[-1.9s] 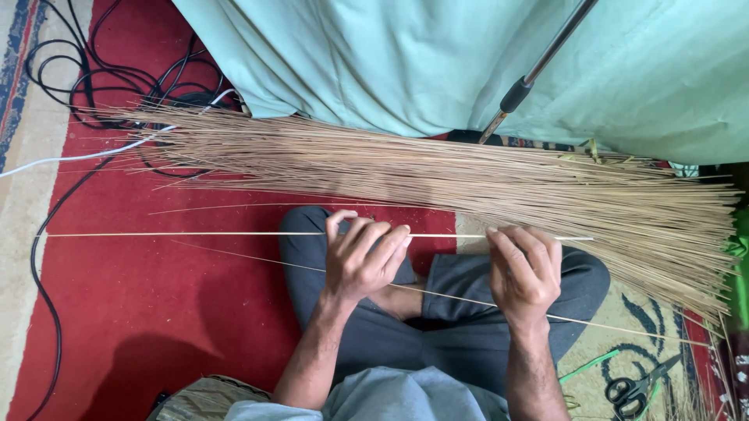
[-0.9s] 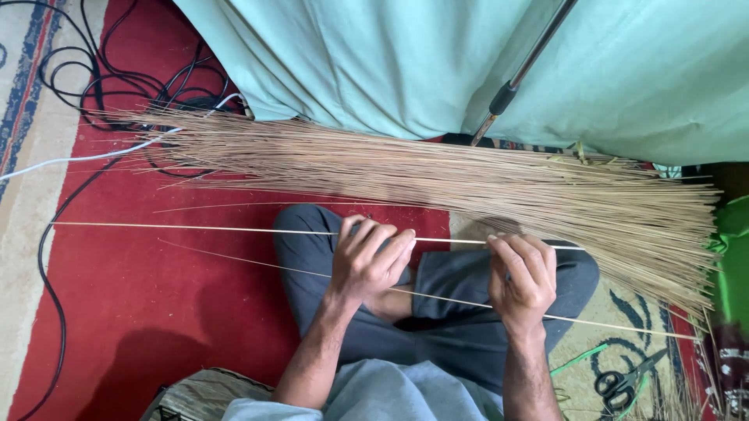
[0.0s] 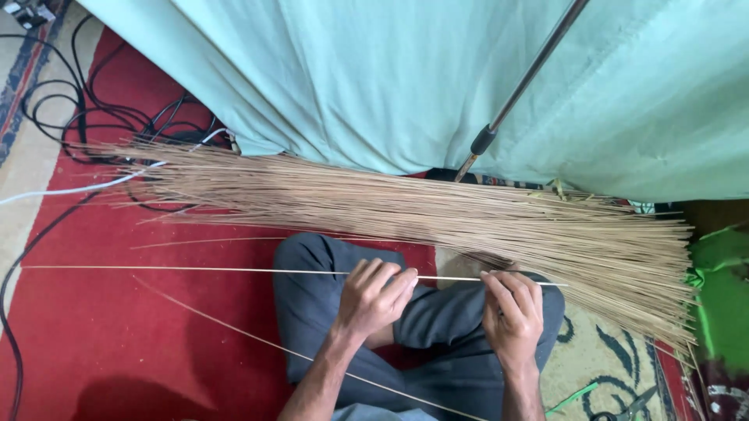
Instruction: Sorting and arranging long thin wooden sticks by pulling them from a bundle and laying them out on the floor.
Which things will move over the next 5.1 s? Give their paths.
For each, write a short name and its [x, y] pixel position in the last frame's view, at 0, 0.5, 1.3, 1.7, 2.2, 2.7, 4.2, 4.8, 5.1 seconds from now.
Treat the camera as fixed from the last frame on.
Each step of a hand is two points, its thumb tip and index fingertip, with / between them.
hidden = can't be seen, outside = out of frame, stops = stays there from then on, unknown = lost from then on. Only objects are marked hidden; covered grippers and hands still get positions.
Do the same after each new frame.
long thin wooden stick: [297, 271] [308, 266] [338, 265] [335, 271] [327, 270] [324, 272] [338, 267] [381, 269] [385, 271]
long thin wooden stick: [369, 382] [369, 382] [369, 382] [397, 378] [384, 339] [407, 344] stops
left hand: [410, 275]/[414, 271] [420, 275]/[424, 268] [446, 362]/[442, 336] [415, 394]/[408, 384] [424, 338]/[420, 335] [432, 284]/[428, 256] [415, 270]/[421, 264] [404, 268]/[411, 262] [428, 273]/[433, 268]
right hand: [489, 288]/[484, 274] [494, 288]/[490, 278] [492, 285]/[486, 274] [488, 284]/[483, 273] [486, 282]/[482, 272] [484, 287]/[479, 275] [496, 285]/[492, 274] [488, 283]/[484, 274] [464, 275]/[456, 273]

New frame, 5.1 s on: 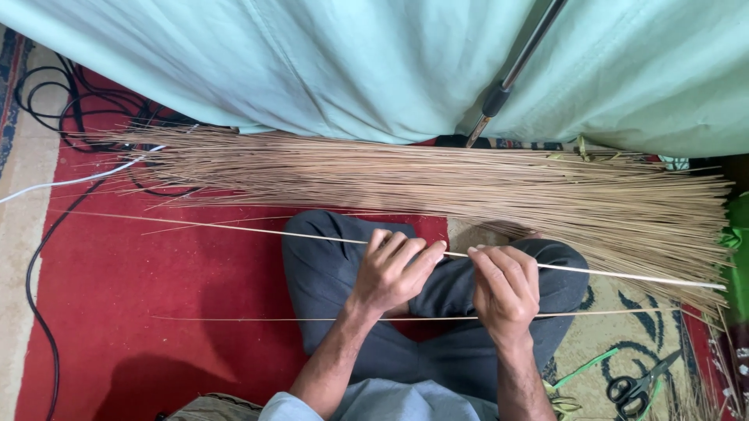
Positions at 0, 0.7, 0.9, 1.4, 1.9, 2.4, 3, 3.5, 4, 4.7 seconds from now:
long thin wooden stick: [393, 247] [421, 250] [424, 248] [434, 249] [441, 245] [452, 255] [474, 256] [474, 253] [450, 259] [422, 258]
left hand: [439, 249]/[445, 244] [410, 246]/[417, 244] [414, 250]/[420, 239] [402, 244]/[408, 241] [379, 243]/[385, 235] [407, 250]/[413, 244] [397, 254]/[407, 249] [366, 250]/[372, 246] [408, 266]/[408, 247] [423, 259]/[430, 248]
right hand: [477, 252]/[469, 249] [475, 252]/[474, 250] [488, 250]/[480, 250] [474, 253]/[476, 249] [503, 243]/[497, 247] [475, 252]/[468, 253] [477, 250]/[471, 250] [499, 246]/[491, 248] [476, 256]/[466, 254] [469, 253]/[459, 252]

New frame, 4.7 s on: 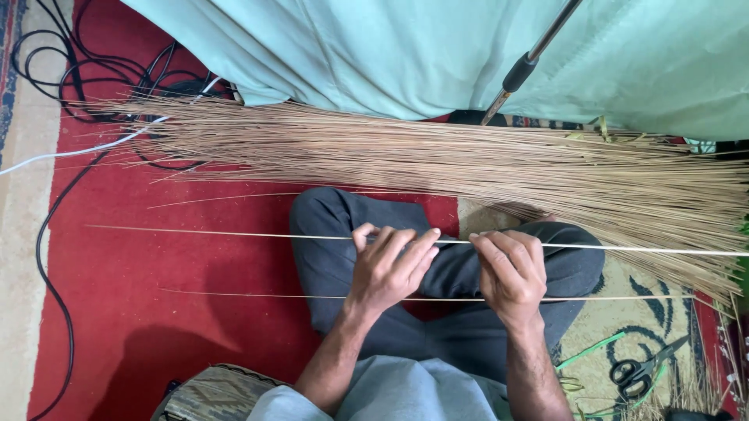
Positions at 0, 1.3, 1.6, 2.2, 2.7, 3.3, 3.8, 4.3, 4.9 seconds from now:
long thin wooden stick: [431, 242] [382, 242] [362, 239] [379, 245] [442, 254] [438, 251] [433, 275] [388, 276] [373, 267]
long thin wooden stick: [427, 299] [427, 299] [427, 299] [427, 299] [427, 299] [427, 299] [427, 299] [414, 286] [394, 268]
left hand: [432, 243]/[440, 232] [429, 237]/[441, 233] [399, 234]/[411, 233] [421, 245]/[432, 240] [415, 255]/[421, 252] [399, 251]/[405, 248] [412, 308]/[412, 272] [398, 280]/[390, 273] [399, 273]/[391, 268]
right hand: [480, 238]/[470, 236] [481, 236]/[468, 232] [506, 231]/[496, 228] [474, 244]/[466, 241] [473, 251]/[467, 245] [490, 250]/[484, 246] [466, 277]/[459, 272] [456, 307]/[464, 284] [488, 280]/[494, 275]

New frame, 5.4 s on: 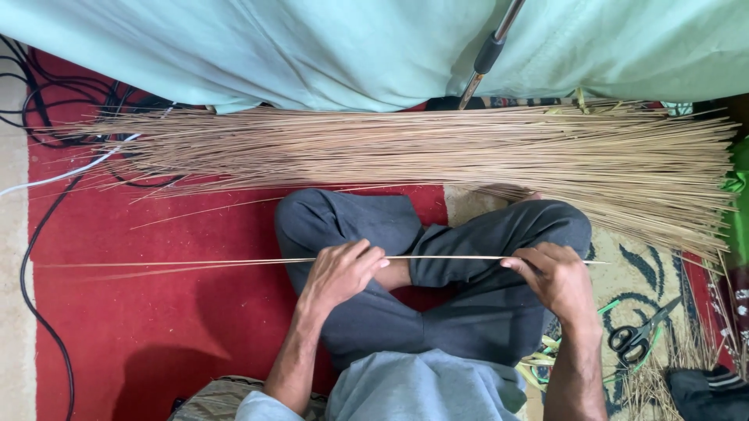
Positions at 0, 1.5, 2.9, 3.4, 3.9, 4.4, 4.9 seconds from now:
long thin wooden stick: [325, 260] [362, 257] [408, 270] [406, 278] [398, 283] stops
long thin wooden stick: [339, 260] [377, 261] [411, 271] [421, 279] [410, 286] stops
left hand: [384, 261]/[375, 257] [458, 272]/[451, 264] [402, 272]/[400, 273] [405, 289]/[409, 269] [385, 175]/[388, 163] [377, 164]/[378, 157] [378, 155]/[380, 153]
right hand: [507, 264]/[515, 258] [488, 272]/[477, 265] [462, 278]/[461, 276] [460, 285]/[456, 265] [459, 180]/[454, 167] [469, 155]/[468, 152] [472, 155]/[466, 135]

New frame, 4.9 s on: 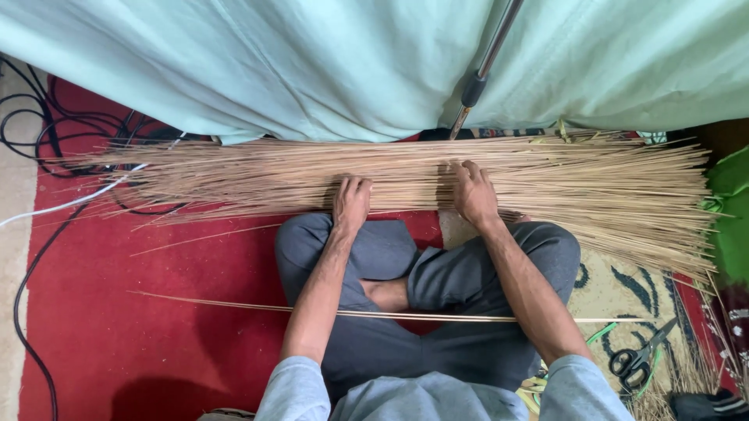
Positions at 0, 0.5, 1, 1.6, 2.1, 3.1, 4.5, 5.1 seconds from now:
long thin wooden stick: hidden hidden hidden hidden hidden [408, 161] [399, 235] [399, 240]
left hand: [369, 188]/[371, 185] [380, 217]/[380, 197] [369, 190]/[369, 167] [380, 209]/[383, 182] [384, 199]/[382, 190] [360, 173]/[365, 162] [395, 237]/[408, 224] [380, 246]/[388, 232]
right hand: [460, 186]/[453, 167] [446, 216]/[445, 187] [467, 180]/[465, 175] [441, 209]/[444, 192] [474, 189]/[471, 183] [462, 165]/[452, 161] [454, 236]/[441, 225] [462, 238]/[445, 227]

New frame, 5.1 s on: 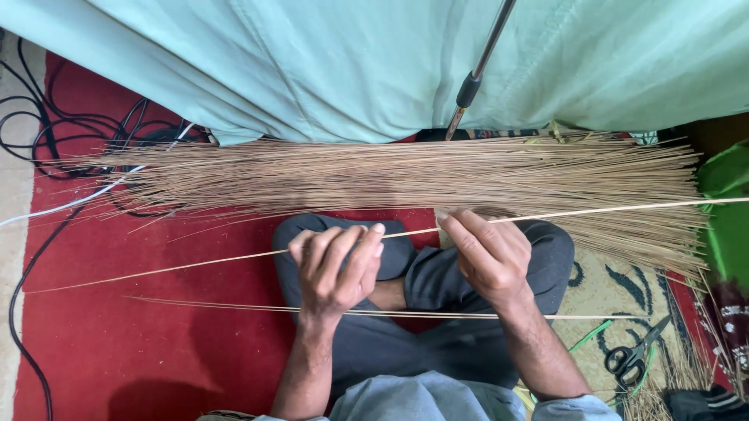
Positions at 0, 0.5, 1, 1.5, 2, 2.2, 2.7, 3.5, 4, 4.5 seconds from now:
long thin wooden stick: [396, 235] [395, 231] [397, 224] [435, 226] [428, 238] [427, 243] [415, 244] [408, 251] [378, 253] [372, 260]
left hand: [376, 241]/[384, 227] [343, 236]/[364, 225] [351, 226]/[365, 220] [370, 232]/[388, 222] [362, 242]/[374, 229] [365, 249]/[380, 240] [368, 251]/[375, 239] [382, 256]/[384, 246] [377, 254]/[385, 249] [402, 258]/[409, 255]
right hand: [459, 232]/[441, 221] [489, 217]/[469, 218] [498, 210]/[487, 210] [491, 217]/[482, 219] [490, 231]/[483, 230] [489, 236]/[481, 237] [497, 244]/[497, 234] [488, 250]/[489, 241] [495, 246]/[499, 234] [474, 253]/[476, 245]

